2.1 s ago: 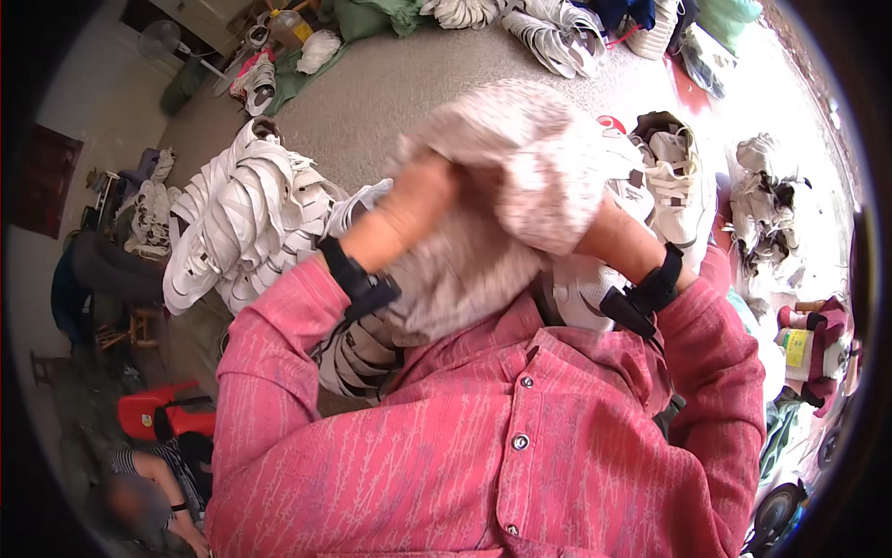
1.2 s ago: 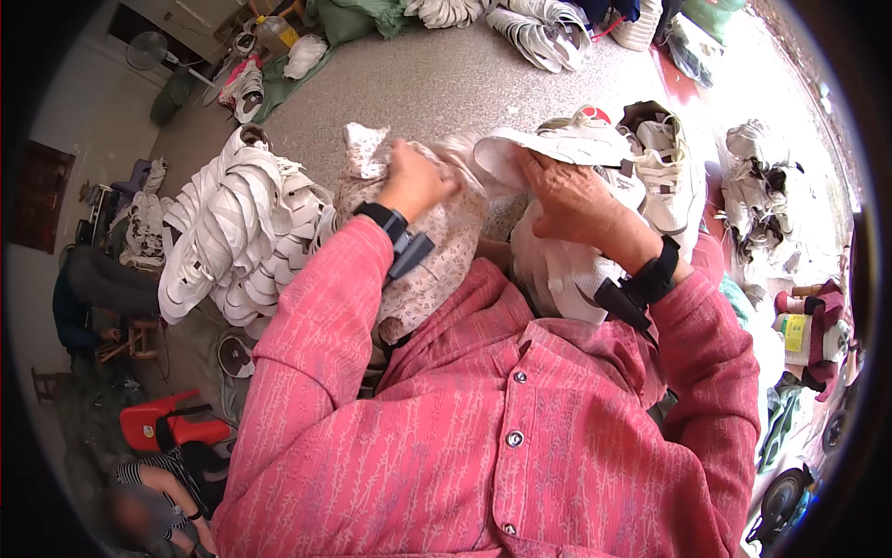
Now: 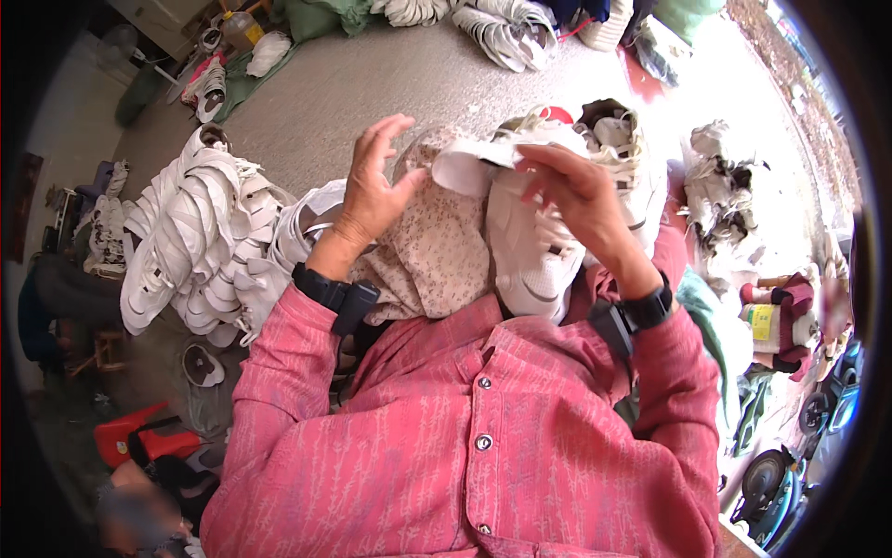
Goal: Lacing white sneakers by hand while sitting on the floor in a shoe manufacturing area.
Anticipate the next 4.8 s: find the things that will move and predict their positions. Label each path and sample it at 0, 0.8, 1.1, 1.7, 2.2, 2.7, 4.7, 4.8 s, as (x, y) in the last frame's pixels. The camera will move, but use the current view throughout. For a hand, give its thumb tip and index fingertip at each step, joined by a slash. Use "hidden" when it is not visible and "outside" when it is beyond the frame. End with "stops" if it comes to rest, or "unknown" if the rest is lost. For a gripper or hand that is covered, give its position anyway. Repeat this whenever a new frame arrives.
white shoelace: (552, 248) (569, 217) (553, 215) (553, 216) (551, 215) (551, 218) (570, 224) (574, 224)
left hand: (416, 170)/(410, 126) (506, 194)/(524, 176) (486, 208)/(489, 202) (290, 180)/(290, 178) (249, 126)/(259, 105) (355, 159)/(369, 150) (540, 217)/(535, 201) (538, 220)/(532, 204)
right hand: (541, 179)/(522, 151) (795, 254)/(792, 236) (750, 271)/(748, 256) (732, 253)/(727, 244) (585, 231)/(575, 242) (592, 226)/(585, 240) (639, 210)/(638, 202) (662, 207)/(658, 201)

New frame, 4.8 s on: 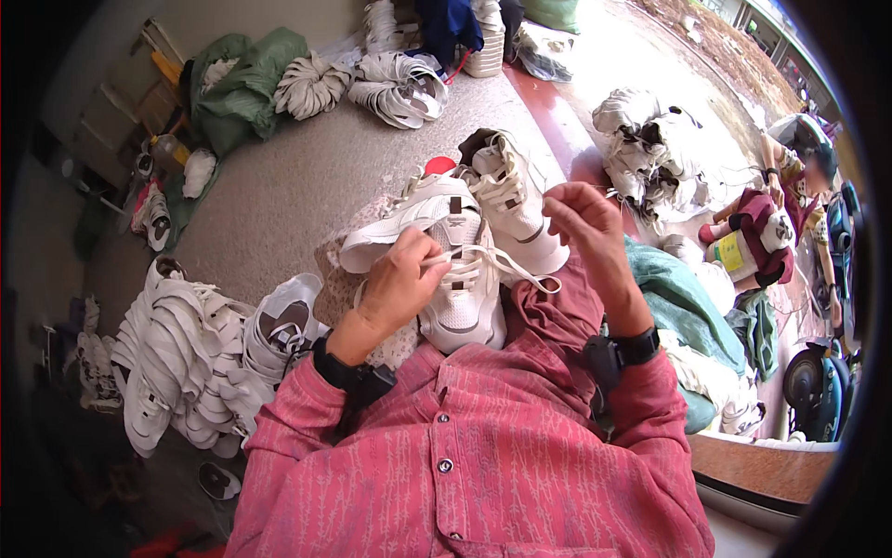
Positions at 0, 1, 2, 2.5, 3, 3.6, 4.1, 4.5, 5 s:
white shoelace: (477, 255) (445, 287) (455, 261) (453, 259) (452, 253) (458, 259) (436, 260) (421, 261) (402, 292)
left hand: (445, 263)/(436, 252) (436, 297)/(439, 294) (444, 253)/(433, 253) (444, 249)/(441, 256) (249, 208)/(256, 230) (254, 320)/(251, 313) (367, 262)/(391, 265) (250, 313)/(260, 301) (166, 329)/(172, 304)
right hand: (548, 206)/(545, 202) (446, 257)/(451, 250) (449, 244)/(446, 245) (478, 259)/(478, 245) (521, 248)/(524, 248) (564, 265)/(563, 261) (470, 256)/(453, 239) (437, 232)/(425, 219) (426, 261)/(421, 238)

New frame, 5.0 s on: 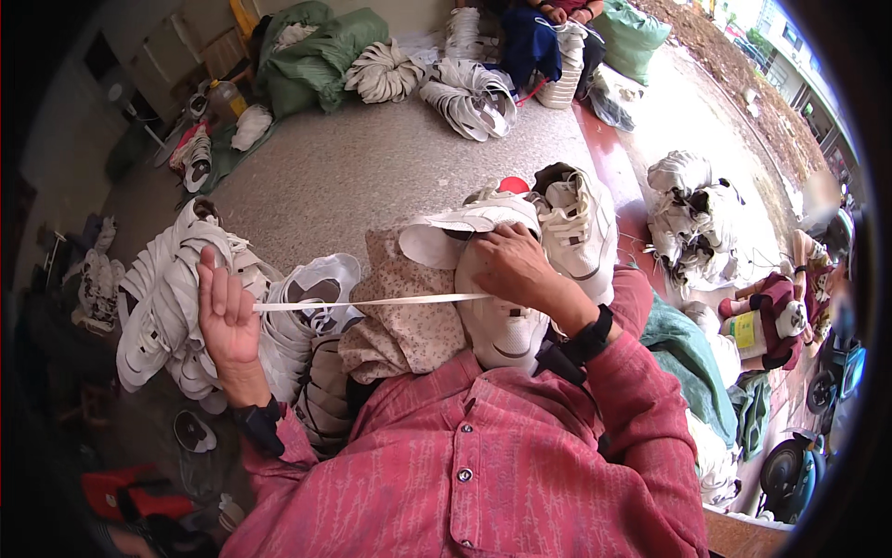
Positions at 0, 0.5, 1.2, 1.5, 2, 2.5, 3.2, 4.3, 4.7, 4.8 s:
white shoelace: (460, 297) (466, 324) (469, 308) (475, 304) (464, 305) (463, 309) (517, 273) (531, 287) (510, 284) (503, 278)
left hand: (203, 272)/(217, 248) (465, 278)/(460, 281) (473, 275)/(467, 279) (476, 279)/(486, 255) (464, 281)/(470, 266) (468, 286)/(467, 268) (488, 285)/(479, 280) (526, 281)/(526, 266) (479, 222)/(474, 217) (419, 166)/(413, 168)
right hand: (481, 273)/(481, 249) (490, 308)/(493, 243) (494, 299)/(487, 262) (495, 275)/(490, 262) (490, 286)/(481, 271) (489, 272)/(487, 267) (674, 172)/(669, 170) (541, 281)/(543, 261) (545, 273)/(536, 260) (546, 271)/(533, 258)

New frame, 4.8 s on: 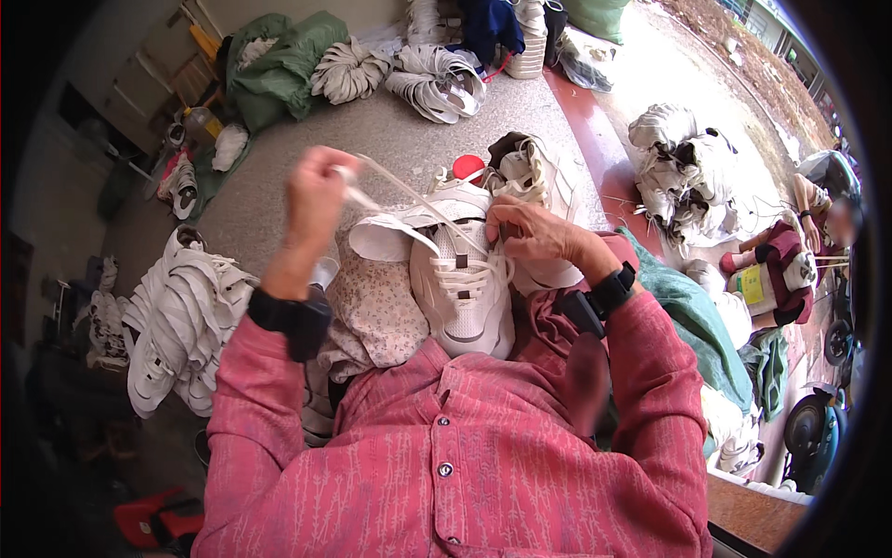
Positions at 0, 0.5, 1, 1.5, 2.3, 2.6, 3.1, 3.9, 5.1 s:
white shoelace: (460, 262) (466, 265) (478, 267) (472, 259) (453, 262) (452, 259) (423, 230) (470, 244) (465, 249)
left hand: (356, 165)/(351, 168) (368, 216)/(356, 190) (459, 253)/(458, 238) (454, 234)/(450, 232) (414, 264)/(407, 239) (415, 242)/(401, 219) (418, 222)/(403, 222) (463, 247)/(456, 244) (315, 225)/(318, 215)
right hand: (509, 248)/(495, 237) (509, 255)/(511, 257) (512, 266)/(510, 269) (521, 268)/(518, 261) (467, 228)/(464, 215) (474, 230)/(464, 232) (430, 243)/(433, 235) (507, 170)/(480, 172) (615, 185)/(607, 180)

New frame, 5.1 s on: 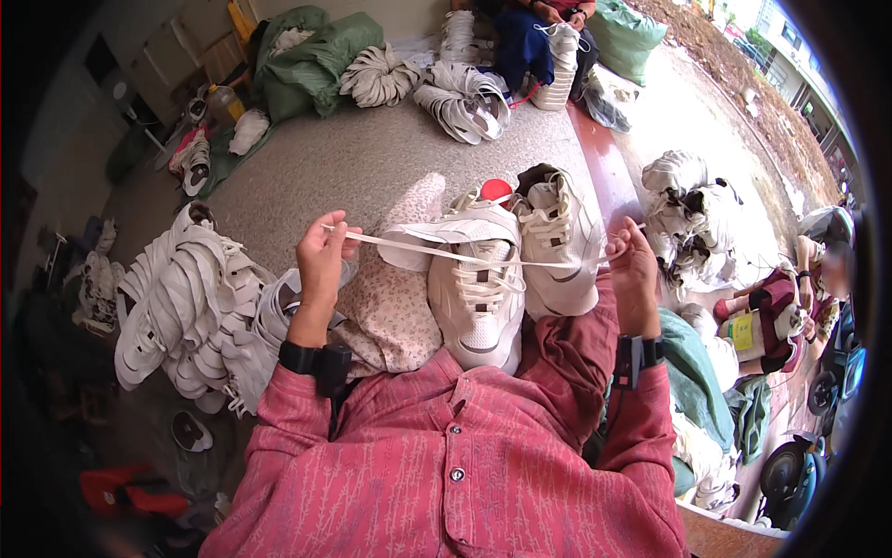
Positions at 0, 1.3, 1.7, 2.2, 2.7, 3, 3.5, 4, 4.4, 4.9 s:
white shoelace: (484, 268) (493, 282) (498, 285) (499, 285) (511, 276) (478, 269) stops
left hand: (340, 224)/(342, 215) (490, 253)/(494, 248) (500, 268)/(503, 258) (501, 266)/(501, 261) (491, 260)/(496, 258) (421, 230)/(420, 230) (445, 295)/(445, 274) (444, 256)/(450, 232) (462, 246)/(466, 230) (329, 232)/(333, 211)
right hand: (629, 225)/(622, 219) (523, 270)/(522, 280) (522, 272)/(521, 281) (520, 263)/(521, 277) (555, 255)/(541, 262) (560, 264)/(537, 253) (527, 252)/(520, 244) (477, 234)/(477, 227) (519, 217)/(517, 206) (539, 240)/(533, 229)

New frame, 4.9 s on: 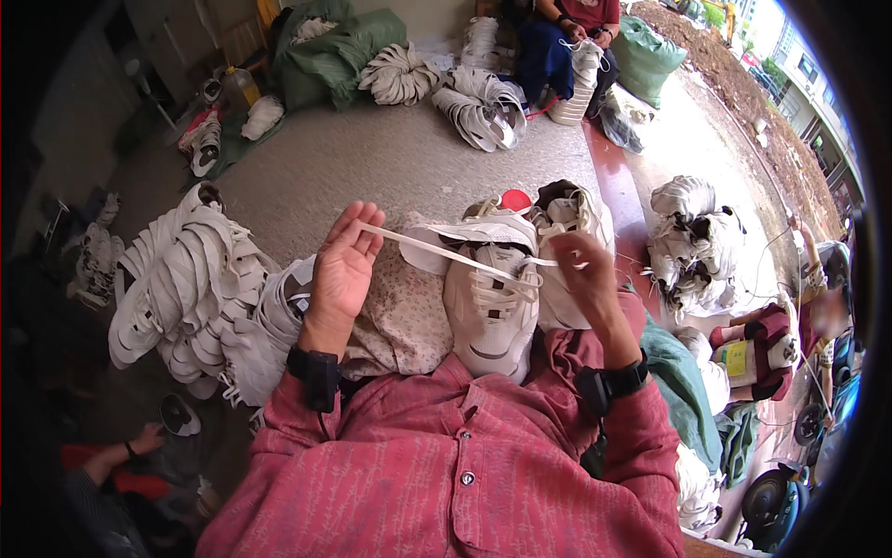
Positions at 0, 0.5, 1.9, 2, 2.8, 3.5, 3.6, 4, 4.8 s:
white sneaker upper: (492, 307) (493, 308) (491, 312) (490, 313) (499, 310) (490, 305) (490, 304) (489, 298) (481, 226)
white shoelace: (499, 279) (482, 290) (480, 295) (480, 295) (511, 281) (509, 275) (509, 275) (509, 275) hidden
left hand: (352, 226)/(357, 204) (434, 275)/(442, 270) (470, 260)/(461, 272) (470, 260)/(461, 272) (469, 280)/(459, 280) (471, 260)/(483, 235) (469, 258)/(482, 233) (463, 263)/(462, 252) (456, 208)/(457, 197)
right hand: (558, 254)/(553, 243) (483, 262)/(481, 252) (479, 272)/(479, 263) (478, 271)/(479, 264) (528, 256)/(538, 257) (526, 328)/(530, 356) (526, 324)/(527, 346) (531, 314)/(519, 319) (454, 210)/(443, 215)

